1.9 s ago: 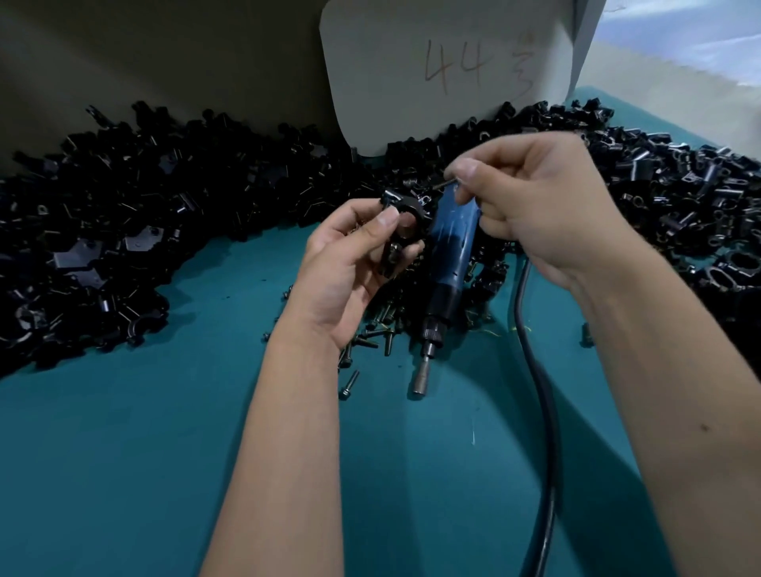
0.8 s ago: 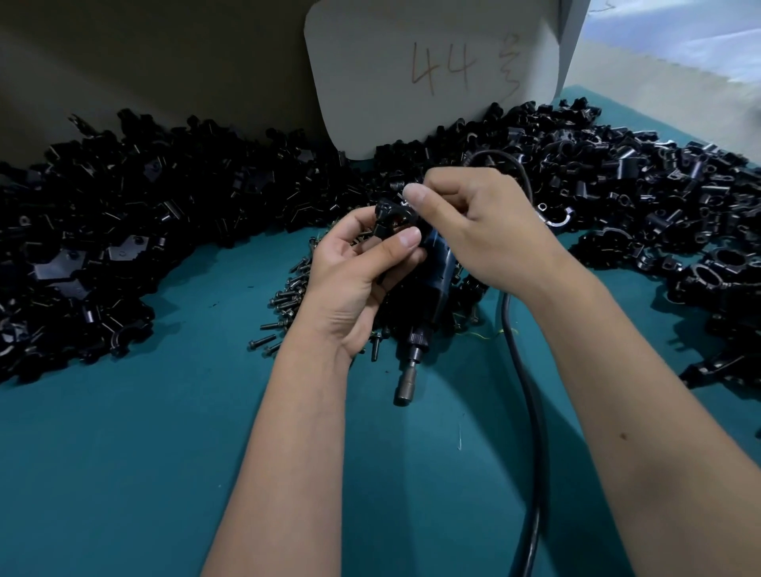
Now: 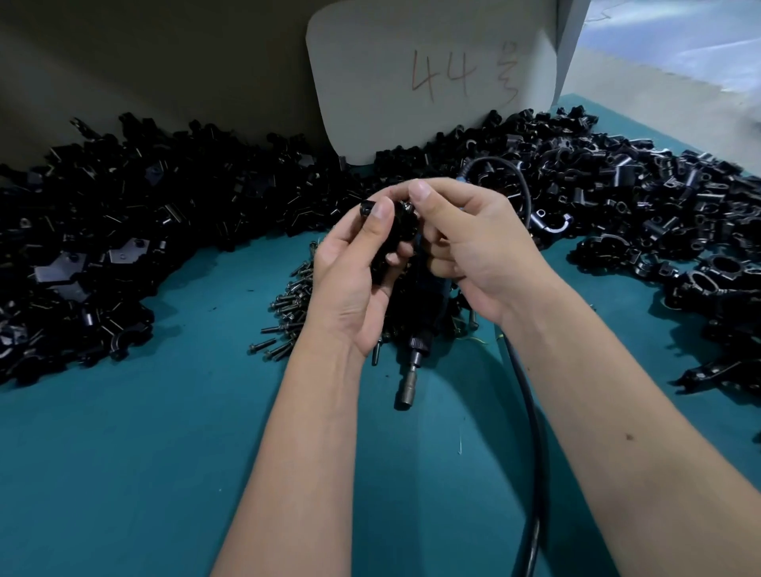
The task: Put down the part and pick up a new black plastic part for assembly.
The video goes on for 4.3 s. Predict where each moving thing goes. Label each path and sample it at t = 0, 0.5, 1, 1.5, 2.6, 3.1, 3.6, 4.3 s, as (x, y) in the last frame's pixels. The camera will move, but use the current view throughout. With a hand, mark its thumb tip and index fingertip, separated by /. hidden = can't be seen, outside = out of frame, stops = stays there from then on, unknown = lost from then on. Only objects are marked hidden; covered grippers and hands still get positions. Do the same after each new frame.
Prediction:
black plastic clamp: (392, 230) (403, 243) (401, 239) (403, 233) (398, 232) (401, 230) (398, 225) (406, 221)
left hand: (390, 202)/(404, 196) (401, 222)/(412, 217) (387, 211)/(418, 210) (385, 205)/(415, 208) (380, 207)/(410, 211) (382, 208)/(409, 209) (400, 219)/(390, 213) (424, 244)/(398, 220)
right hand: (412, 186)/(393, 194) (401, 197)/(421, 216) (407, 194)/(423, 212) (426, 187)/(408, 201) (408, 195)/(412, 208) (423, 170)/(432, 208) (451, 209)/(447, 185) (423, 198)/(425, 186)

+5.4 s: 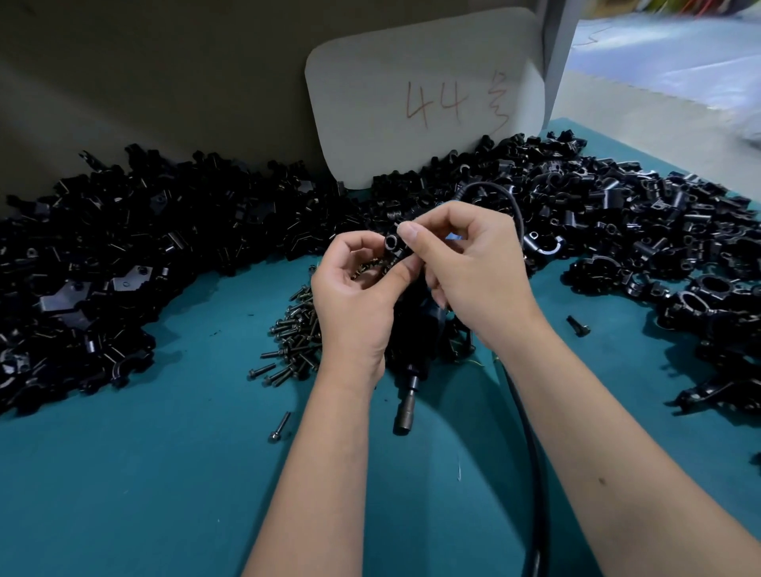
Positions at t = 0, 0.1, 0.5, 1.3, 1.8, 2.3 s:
left hand: (417, 259)/(388, 247) (415, 258)/(384, 247) (413, 260)/(392, 244) (423, 269)/(402, 254) stops
right hand: (406, 227)/(412, 243) (403, 228)/(415, 245) (412, 243)/(409, 245) (404, 223)/(425, 262) (408, 242)/(439, 281) (414, 232)/(421, 264)

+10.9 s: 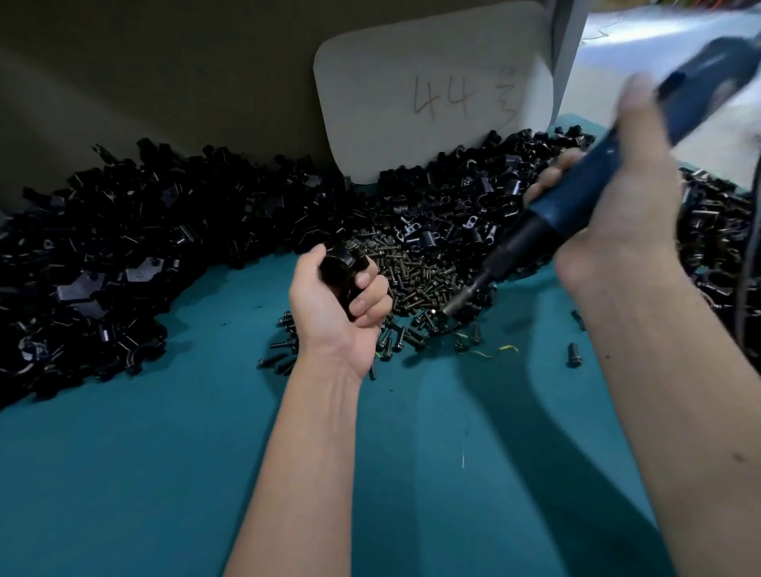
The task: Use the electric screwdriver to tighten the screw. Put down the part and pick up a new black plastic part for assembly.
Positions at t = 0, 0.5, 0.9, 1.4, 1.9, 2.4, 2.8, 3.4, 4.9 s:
black plastic clamp: (342, 271) (360, 276) (492, 255) (760, 343) hidden hidden hidden hidden hidden
blue electric screwdriver: (601, 176) (431, 269) (424, 323) stops
left hand: (331, 247)/(358, 268) (330, 240)/(355, 260) (481, 221)/(492, 250) outside (660, 316)/(664, 324) (582, 302)/(595, 297) (570, 276)/(579, 261) (306, 263)/(322, 246) (404, 280)/(382, 249)
right hand: (626, 89)/(602, 134) (418, 243)/(445, 207) (497, 192)/(491, 227) outside/(736, 304) (648, 267)/(610, 249) (572, 270)/(564, 262) (647, 190)/(648, 216) (416, 205)/(402, 229) (411, 267)/(398, 230)

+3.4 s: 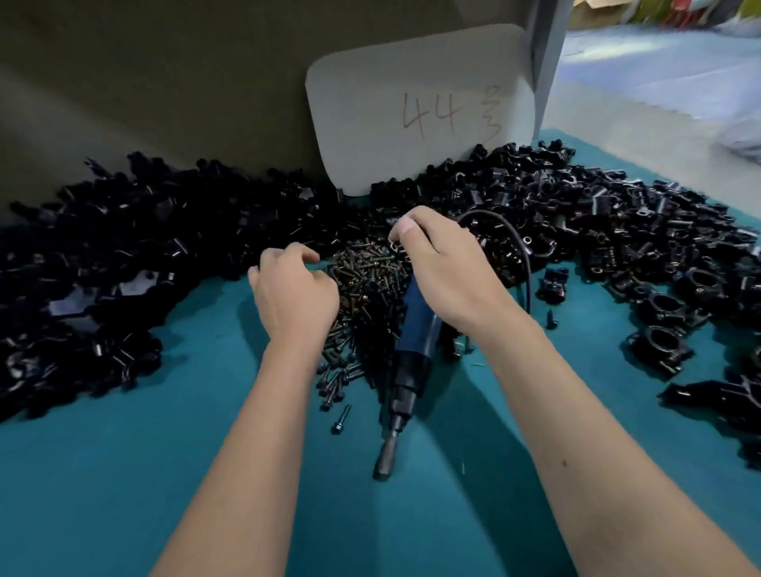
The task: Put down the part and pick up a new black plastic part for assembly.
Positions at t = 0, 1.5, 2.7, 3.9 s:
black plastic clamp: hidden (383, 267) (390, 267) (402, 273)
left hand: (302, 275)/(316, 259) (399, 291)/(377, 261) (393, 273)/(376, 262) (412, 283)/(396, 267)
right hand: (409, 219)/(395, 242) (405, 279)/(392, 243) (435, 288)/(459, 289) (433, 238)/(434, 244)

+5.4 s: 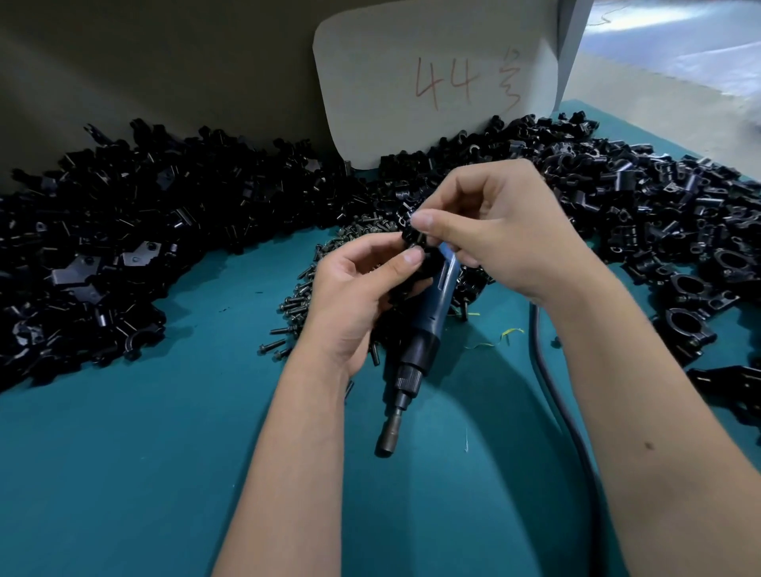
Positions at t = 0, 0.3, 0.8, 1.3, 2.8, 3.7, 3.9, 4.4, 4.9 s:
black plastic clamp: (417, 250) (411, 259) (324, 248) (307, 251) (385, 238) (399, 239) (394, 238) (395, 237) (398, 230)
small metal screw: (415, 230) (376, 226) (320, 222) (295, 228) (369, 217) hidden hidden hidden hidden
left hand: (421, 259)/(417, 246) (408, 265)/(409, 248) (326, 237)/(318, 237) (318, 244)/(307, 246) (397, 245)/(393, 229) (423, 255)/(391, 234) (409, 244)/(388, 232) (399, 230)/(384, 229) (403, 237)/(390, 229)
right hand: (417, 221)/(429, 231) (395, 233)/(432, 252) (354, 331)/(385, 323) (333, 356)/(338, 349) (405, 209)/(391, 213) (402, 205)/(393, 207) (395, 215)/(384, 215) (396, 215)/(378, 209) (383, 201)/(399, 219)

